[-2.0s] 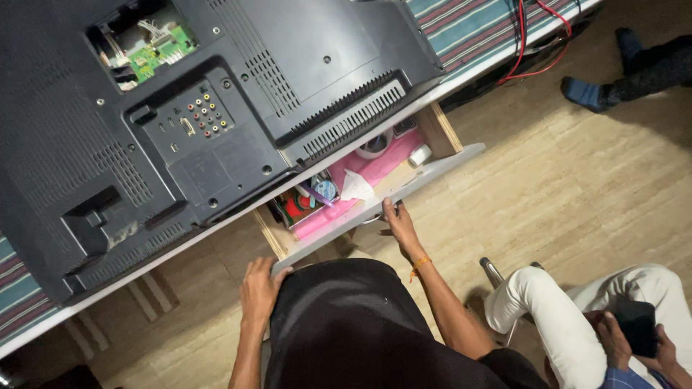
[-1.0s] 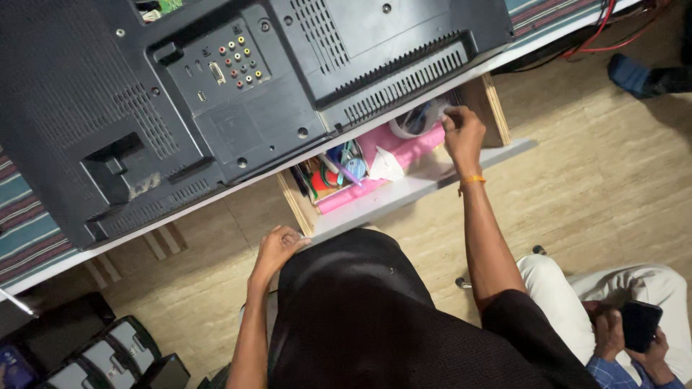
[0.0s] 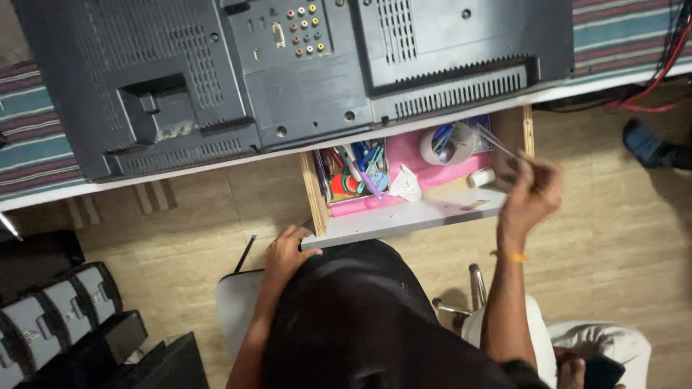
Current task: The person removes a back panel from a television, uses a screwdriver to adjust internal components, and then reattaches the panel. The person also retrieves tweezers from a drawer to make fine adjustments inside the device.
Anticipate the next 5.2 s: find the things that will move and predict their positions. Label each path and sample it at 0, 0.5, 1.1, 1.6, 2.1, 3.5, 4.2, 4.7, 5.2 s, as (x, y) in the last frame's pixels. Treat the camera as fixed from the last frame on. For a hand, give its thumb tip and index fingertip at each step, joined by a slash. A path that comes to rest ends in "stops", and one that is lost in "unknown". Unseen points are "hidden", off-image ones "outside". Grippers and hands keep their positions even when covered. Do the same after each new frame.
wooden drawer with grey front and pink lining: (419, 178) (398, 158) hidden hidden hidden hidden hidden hidden hidden
metal tweezers: (501, 146) (406, 163) outside outside outside outside outside outside outside
left hand: (320, 251)/(307, 234) (327, 203)/(316, 171) (153, 57)/(154, 49) outside outside outside outside outside outside
right hand: (523, 162)/(529, 160) (449, 145)/(463, 145) outside outside outside outside outside outside outside

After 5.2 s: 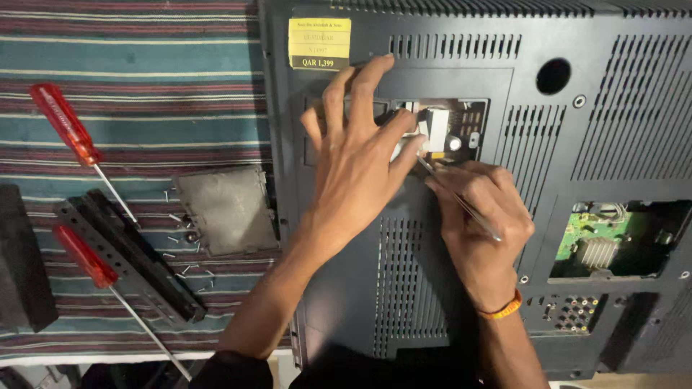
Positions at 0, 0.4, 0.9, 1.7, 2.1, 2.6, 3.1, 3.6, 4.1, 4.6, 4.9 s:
metal tweezers: (460, 200) (477, 224) (464, 253) (462, 243) (460, 240) (460, 236) (459, 229) (433, 217) (425, 213) (411, 223) (414, 230)
white wire bundle with connector: (413, 132) (391, 113) (390, 124) (378, 129) (379, 127) (391, 128) (389, 132) (391, 134) (408, 142) stops
left hand: (414, 142)/(411, 122) (390, 139)/(386, 135) (397, 139)/(386, 130) (371, 130)/(368, 141) (382, 132)/(373, 138) (391, 133)/(389, 135) (383, 141)/(381, 121) (392, 117)/(383, 121) (404, 126)/(392, 133) (409, 132)/(390, 136) (422, 140)/(401, 141)
right hand: (437, 179)/(444, 175) (451, 194)/(463, 195) (433, 228)/(453, 233) (432, 219)/(449, 224) (431, 215)/(447, 221) (432, 211)/(445, 214) (434, 208)/(446, 213) (415, 195)/(436, 204) (408, 188)/(422, 189) (400, 191)/(410, 191) (401, 192)/(411, 192)

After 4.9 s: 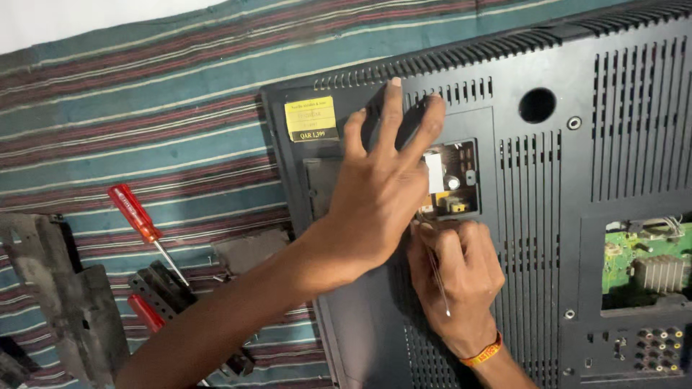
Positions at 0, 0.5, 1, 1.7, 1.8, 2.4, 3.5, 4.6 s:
metal tweezers: (435, 270) (411, 278) (414, 274) (497, 260) (486, 256) (473, 251) (470, 245) (480, 243)
left hand: (424, 182)/(405, 184) (412, 197)/(399, 189) (407, 193)/(396, 187) (422, 183)/(408, 188) (421, 182)/(407, 184) (421, 182)/(405, 182) (419, 178)/(407, 186) (421, 186)/(407, 185)
right hand: (417, 232)/(425, 232) (405, 239)/(407, 234) (408, 241)/(410, 227) (469, 228)/(484, 235) (462, 232)/(475, 233) (447, 228)/(461, 227) (447, 229)/(451, 216) (455, 222)/(458, 215)

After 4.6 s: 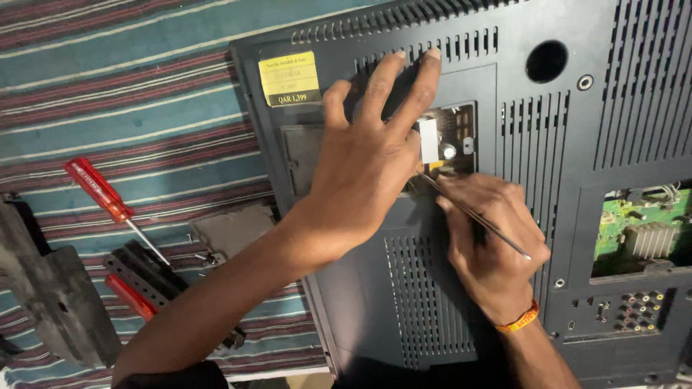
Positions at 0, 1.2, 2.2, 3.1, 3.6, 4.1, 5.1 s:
metal tweezers: (474, 215) (474, 210) (462, 226) (516, 237) (504, 231) (474, 208) (462, 221)
left hand: (413, 155)/(398, 154) (414, 151)/(394, 161) (420, 148)/(397, 160) (414, 154)/(392, 157) (389, 151)/(390, 151) (410, 157)/(388, 159) (416, 152)/(391, 159)
right hand: (448, 193)/(452, 186) (446, 187)/(451, 181) (436, 196)/(436, 191) (480, 210)/(489, 208) (473, 211)/(480, 206) (443, 188)/(450, 181) (435, 195)/(442, 190)

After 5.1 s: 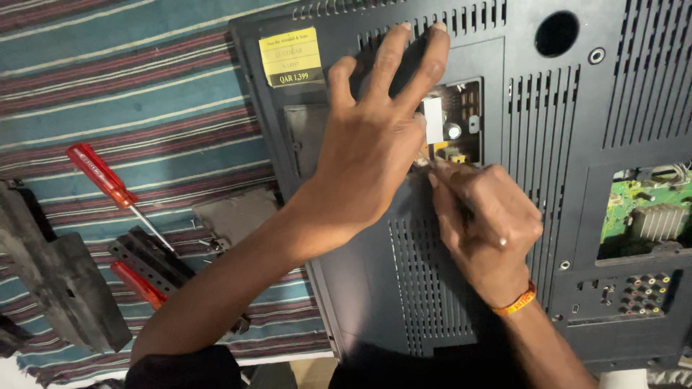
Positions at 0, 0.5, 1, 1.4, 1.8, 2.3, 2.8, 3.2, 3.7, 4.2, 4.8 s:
metal tweezers: (467, 203) (458, 213) (451, 213) (463, 201) (503, 208) (503, 205) (483, 193) (493, 191) (491, 187) (508, 204) (508, 195)
white wire bundle with connector: hidden hidden hidden hidden (415, 137) (410, 138) hidden hidden hidden hidden (416, 123)
left hand: (420, 133)/(395, 142) (419, 130)/(397, 140) (411, 133)/(397, 136) (404, 136)/(397, 134) (417, 134)/(390, 144) (399, 124)/(387, 134) (413, 130)/(396, 136) (403, 149)/(401, 139) (402, 152)/(401, 143) (405, 147)/(401, 141) (415, 132)/(401, 137)
right hand: (440, 178)/(447, 172) (443, 186)/(437, 180) (444, 191)/(432, 179) (450, 186)/(445, 186) (469, 185)/(483, 182) (470, 189)/(484, 185) (450, 173)/(459, 164) (457, 172)/(466, 165) (452, 167)/(460, 160) (472, 177)/(485, 186) (473, 176)/(485, 177)

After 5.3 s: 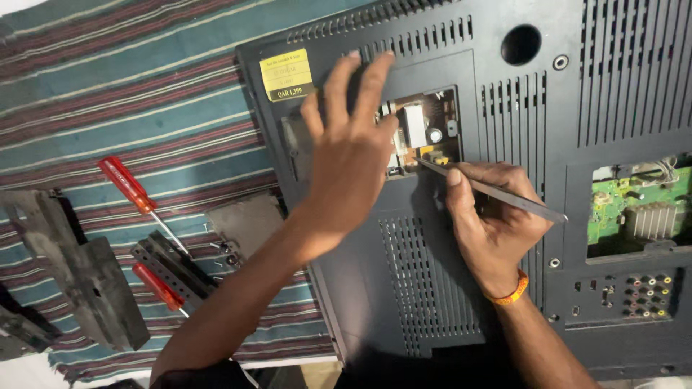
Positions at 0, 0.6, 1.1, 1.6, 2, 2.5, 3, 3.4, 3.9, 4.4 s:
metal tweezers: (492, 191) (473, 186) (488, 180) (487, 175) (515, 146) (445, 80) (414, 99) hidden hidden hidden
left hand: (388, 132)/(387, 135) (387, 138)/(386, 142) (387, 127)/(385, 127) (380, 133)/(391, 126) (377, 107)/(373, 80) (395, 167)/(376, 140) (439, 163)/(398, 120) (438, 164)/(394, 125) (440, 165)/(391, 116) (407, 152)/(397, 124)
right hand: (457, 173)/(467, 177) (446, 171)/(453, 169) (455, 162)/(461, 171) (451, 155)/(458, 159) (491, 135)/(492, 131) (475, 108)/(479, 78) (440, 83)/(435, 75) (433, 91)/(418, 81) (449, 89)/(429, 84) (431, 75)/(447, 66)

